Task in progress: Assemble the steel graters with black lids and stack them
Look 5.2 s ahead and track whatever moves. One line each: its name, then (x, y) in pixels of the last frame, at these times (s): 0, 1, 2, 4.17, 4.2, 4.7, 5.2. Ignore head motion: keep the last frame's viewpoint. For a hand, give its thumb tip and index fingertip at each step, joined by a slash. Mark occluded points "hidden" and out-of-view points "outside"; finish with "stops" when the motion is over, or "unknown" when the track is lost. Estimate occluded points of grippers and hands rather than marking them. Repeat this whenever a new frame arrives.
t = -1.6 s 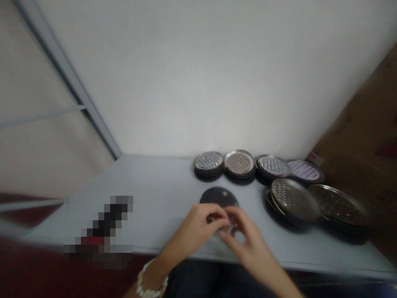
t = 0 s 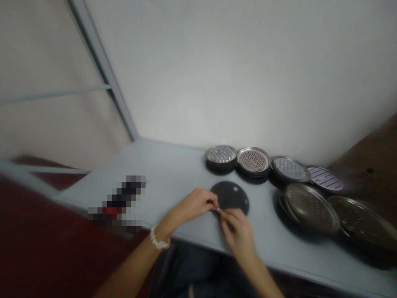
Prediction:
small metal hook: (218, 210) (220, 214) (227, 217) hidden hidden (125, 152) (125, 152)
left hand: (215, 208)/(219, 211) (217, 215)/(218, 217) (225, 222)/(233, 207) (170, 154)/(166, 157) (176, 155)/(171, 158) (211, 154)/(210, 154) unknown
right hand: (224, 218)/(217, 217) (225, 221)/(220, 223) (236, 223)/(229, 223) (242, 221)/(236, 219) stops

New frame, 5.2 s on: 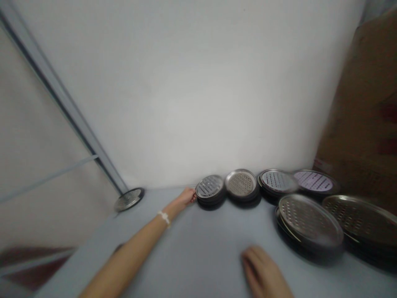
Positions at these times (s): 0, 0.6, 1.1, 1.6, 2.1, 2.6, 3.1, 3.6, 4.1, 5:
round black lid: (213, 203) (216, 213) (220, 245) (232, 245) (233, 240) (229, 242) (230, 243) (221, 245) (219, 248) (219, 248)
perforated steel grater plate: hidden (214, 206) (218, 236) (212, 239) (194, 241) (196, 241) (196, 241) (196, 241) (200, 252) (234, 223)
shallow steel tray: hidden hidden hidden hidden hidden hidden hidden hidden (179, 235) (186, 220)
pale gray perforated disc insert: (211, 193) (214, 204) (217, 233) (210, 237) (191, 239) (196, 237) (194, 235) (171, 229) hidden hidden
right hand: (247, 262)/(241, 265) (231, 230)/(236, 220) (240, 242)/(237, 227) (252, 239)/(248, 226) (255, 235)/(253, 223) (253, 236)/(250, 224) (254, 238)/(250, 225) (242, 250)/(234, 234) (227, 277)/(212, 269) (258, 235)/(257, 230)

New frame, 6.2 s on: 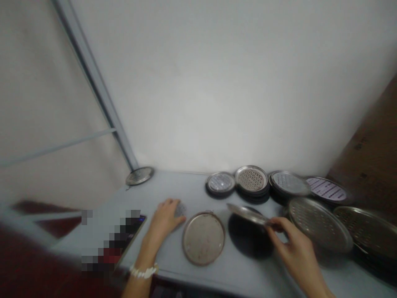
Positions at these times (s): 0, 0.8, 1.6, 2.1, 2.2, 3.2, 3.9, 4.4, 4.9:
perforated steel grater plate: (249, 214) (250, 215) (246, 217) (215, 233) (214, 228) (212, 237) (209, 240) (210, 240) (209, 234)
pale gray perforated disc insert: (179, 211) (204, 235) (208, 240) (208, 240) (208, 240) hidden hidden hidden hidden
left hand: (182, 216)/(180, 203) (205, 246)/(211, 217) (194, 215)/(199, 209) (197, 207)/(199, 213) (195, 197)/(202, 204) (207, 225)/(208, 218) (204, 231)/(201, 221) (206, 231)/(202, 222) (205, 215)/(206, 208)
right hand: (268, 227)/(267, 225) (269, 228)/(269, 225) (267, 230)/(266, 226) (236, 243)/(232, 241) (235, 236)/(237, 232) (222, 267)/(223, 241) (225, 268)/(219, 244) (264, 228)/(262, 218) (260, 229)/(254, 217)

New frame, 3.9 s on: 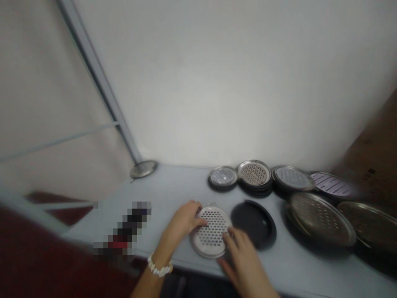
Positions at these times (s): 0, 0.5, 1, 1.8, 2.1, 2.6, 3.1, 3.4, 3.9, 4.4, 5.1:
round black lid: (253, 224) (250, 224) (246, 227) (238, 231) (236, 231) (234, 232) (237, 231) (245, 224) (243, 216) stops
perforated steel grater plate: (211, 231) (211, 231) (211, 225) (227, 230) (228, 230) (229, 230) (230, 230) hidden hidden hidden hidden
left hand: (206, 222)/(203, 213) (208, 222)/(204, 214) (207, 207)/(208, 200) (218, 216)/(218, 211) (220, 214)/(219, 208) (216, 222)/(218, 215) (221, 218)/(225, 216) (226, 213)/(231, 214) (233, 222)/(229, 207) (211, 208)/(217, 204) (204, 212)/(206, 214)
right hand: (226, 257)/(220, 235) (266, 221)/(264, 211) (261, 221)/(255, 210) (251, 225)/(246, 216) (249, 225)/(245, 216) (251, 225)/(243, 214) (255, 237)/(246, 209) (257, 225)/(259, 207) (252, 219)/(257, 202) (257, 216)/(259, 204) (268, 216)/(263, 212)

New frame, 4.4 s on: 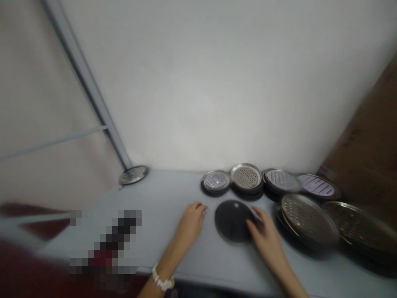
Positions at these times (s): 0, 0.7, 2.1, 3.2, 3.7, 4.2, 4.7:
small metal hook: (206, 212) (206, 215) (237, 229) (232, 234) (235, 236) (235, 231) (237, 233)
left hand: (204, 214)/(210, 210) (196, 218)/(199, 221) (203, 218)/(208, 222) (233, 231)/(233, 238) (237, 236)/(238, 240) (236, 234)/(236, 233) (240, 235)/(239, 235)
right hand: (250, 220)/(251, 208) (259, 219)/(255, 215) (240, 225)/(238, 230) (235, 242)/(226, 238) (233, 240)/(227, 246) (238, 237)/(230, 236) (240, 241)/(231, 233)

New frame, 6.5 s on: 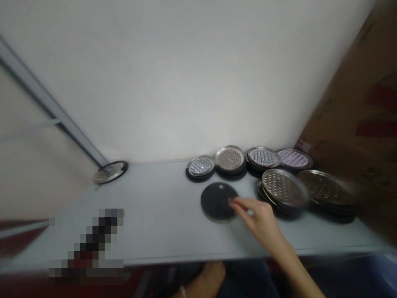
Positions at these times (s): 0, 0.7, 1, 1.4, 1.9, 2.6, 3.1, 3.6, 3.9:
small metal hook: (230, 201) (221, 213) (218, 215) (219, 215) (219, 215) (220, 214) (220, 213) (218, 217) (219, 220)
left hand: (225, 277)/(237, 277) (217, 213)/(219, 221) (221, 220)/(219, 225) (219, 223)/(224, 232) (219, 225)/(225, 234) (221, 223)/(227, 233) (218, 218)/(226, 226) (214, 213)/(218, 214) (216, 217)/(222, 219)
right hand: (234, 203)/(229, 205) (224, 216)/(221, 223) (219, 221)/(219, 230) (221, 219)/(219, 230) (223, 219)/(221, 232) (224, 217)/(218, 225) (224, 218)/(220, 226) (216, 224)/(213, 230) (215, 227)/(214, 201)

